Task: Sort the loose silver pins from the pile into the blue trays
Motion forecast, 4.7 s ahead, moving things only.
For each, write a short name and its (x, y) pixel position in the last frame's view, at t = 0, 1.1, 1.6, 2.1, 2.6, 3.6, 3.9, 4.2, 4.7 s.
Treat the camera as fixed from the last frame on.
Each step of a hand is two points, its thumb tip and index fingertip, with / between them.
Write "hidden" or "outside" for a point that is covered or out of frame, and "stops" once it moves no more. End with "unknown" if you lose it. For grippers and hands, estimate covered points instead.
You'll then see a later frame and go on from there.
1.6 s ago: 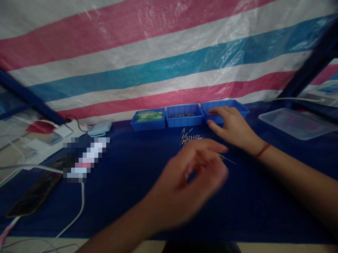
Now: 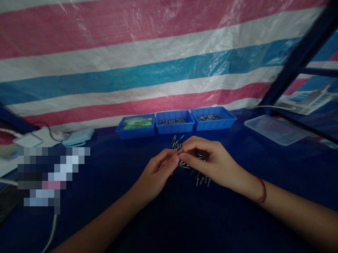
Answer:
silver pin: (178, 154) (177, 145) hidden hidden hidden hidden hidden hidden hidden
silver pin: hidden hidden (182, 167) (177, 162) (176, 156) (177, 152) (180, 151) (204, 117) hidden
left hand: (179, 155)/(182, 164) (173, 154)/(173, 149) (175, 165)/(177, 165) (173, 157)/(174, 160) (174, 156)/(175, 152) (173, 154)/(174, 153) (174, 155)/(177, 155) (173, 157)/(176, 150) (173, 165)/(175, 165)
right hand: (181, 156)/(180, 158) (185, 144)/(183, 149) (209, 120)/(208, 114) (183, 162)/(179, 163) (178, 159)/(171, 160) (180, 154)/(177, 155) (182, 152)/(182, 158) (209, 117)/(206, 120) (201, 127)/(197, 124)

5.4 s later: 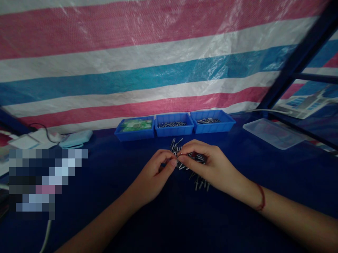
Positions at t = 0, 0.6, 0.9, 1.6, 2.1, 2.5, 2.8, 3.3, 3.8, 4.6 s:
silver pin: hidden hidden hidden hidden hidden hidden (183, 163) (178, 157) (177, 159) (174, 158)
left hand: (176, 160)/(179, 163) (179, 164)/(180, 163) (175, 163)/(175, 163) (176, 167)/(179, 160) (181, 168)/(180, 167) (182, 169)/(183, 165) (179, 163)/(180, 164) (177, 160)/(181, 162) (178, 162)/(181, 163) (175, 162)/(174, 157)
right hand: (181, 157)/(178, 158) (181, 159)/(177, 160) (182, 159)/(178, 160) (216, 117)/(217, 115) (194, 140)/(191, 136) (188, 148)/(187, 147) (189, 150)/(185, 151) (181, 159)/(177, 158) (180, 159)/(178, 157) (181, 158)/(179, 162)

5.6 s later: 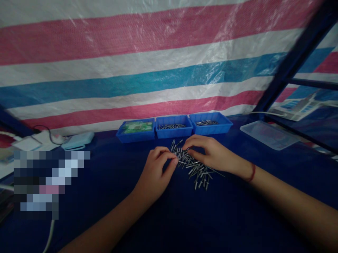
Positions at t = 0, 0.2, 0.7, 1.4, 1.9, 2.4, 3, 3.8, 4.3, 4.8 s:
silver pin: (181, 162) (176, 155) (176, 157) (171, 158) (176, 146) hidden hidden hidden hidden hidden
left hand: (175, 160)/(178, 160) (172, 157)/(176, 159) (177, 161)/(179, 157) (173, 159)/(173, 158) (174, 158)/(171, 153) (174, 164)/(177, 161) (173, 159)/(175, 160) (176, 160)/(178, 158) (173, 159)/(174, 156) (174, 159)/(175, 159)
right hand: (188, 151)/(182, 151) (180, 159)/(176, 155) (180, 157)/(178, 156) (178, 159)/(175, 158) (186, 145)/(184, 148) (211, 121)/(211, 117) (190, 147)/(184, 146) (180, 158)/(178, 156) (180, 158)/(176, 158) (181, 153)/(181, 157)

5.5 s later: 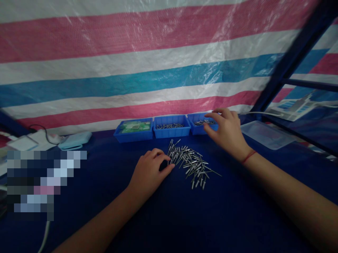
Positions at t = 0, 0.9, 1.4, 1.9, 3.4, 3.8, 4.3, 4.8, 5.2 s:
silver pin: hidden (172, 157) (174, 156) (172, 156) (207, 121) hidden hidden hidden hidden
left hand: (173, 164)/(171, 161) (168, 155)/(169, 158) (173, 160)/(177, 159) (173, 160)/(177, 157) (173, 163)/(171, 152) (172, 164)/(169, 161) (166, 161)/(167, 163) (170, 157)/(168, 151) (169, 157)/(171, 157)
right hand: (205, 124)/(204, 117) (177, 158)/(174, 154) (176, 157)/(175, 156) (177, 158)/(172, 156) (211, 120)/(210, 118) (200, 128)/(196, 129) (181, 158)/(176, 157) (176, 154)/(174, 159) (174, 157)/(172, 162)

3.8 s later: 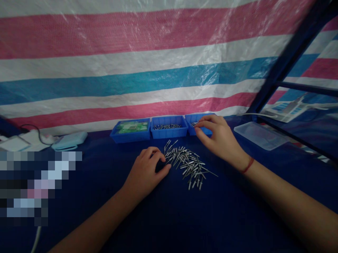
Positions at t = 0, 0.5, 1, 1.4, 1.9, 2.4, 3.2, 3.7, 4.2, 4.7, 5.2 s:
silver pin: hidden (171, 162) (166, 158) (170, 157) (170, 155) (174, 152) (208, 114) hidden hidden hidden hidden
left hand: (169, 165)/(166, 162) (163, 162)/(164, 164) (167, 158)/(165, 152) (166, 158)/(168, 158) (164, 157)/(168, 157) (164, 157)/(167, 155) (169, 162)/(173, 153) (178, 172)/(176, 166) (167, 163)/(168, 165) (168, 161)/(170, 158) (166, 158)/(169, 159)
right hand: (197, 129)/(193, 130) (178, 159)/(174, 157) (173, 155)/(171, 160) (171, 158)/(168, 163) (171, 157)/(168, 159) (174, 156)/(173, 152) (207, 117)/(205, 116) (207, 122)/(204, 118) (183, 147)/(180, 147) (172, 162)/(167, 163) (170, 163)/(165, 167)

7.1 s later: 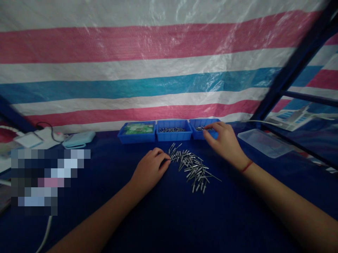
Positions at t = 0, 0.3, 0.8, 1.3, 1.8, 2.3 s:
silver pin: hidden (168, 154) (177, 159) (178, 158) (176, 158) (173, 160)
left hand: (169, 160)/(171, 160) (168, 157)/(170, 160) (178, 161)/(182, 161) (179, 161)/(183, 162) (177, 161)/(179, 161) (176, 162)/(176, 160)
right hand: (205, 131)/(204, 130) (187, 151)/(184, 151) (180, 160)/(177, 159) (181, 158)/(178, 158) (181, 158)/(179, 157) (177, 162)/(174, 163)

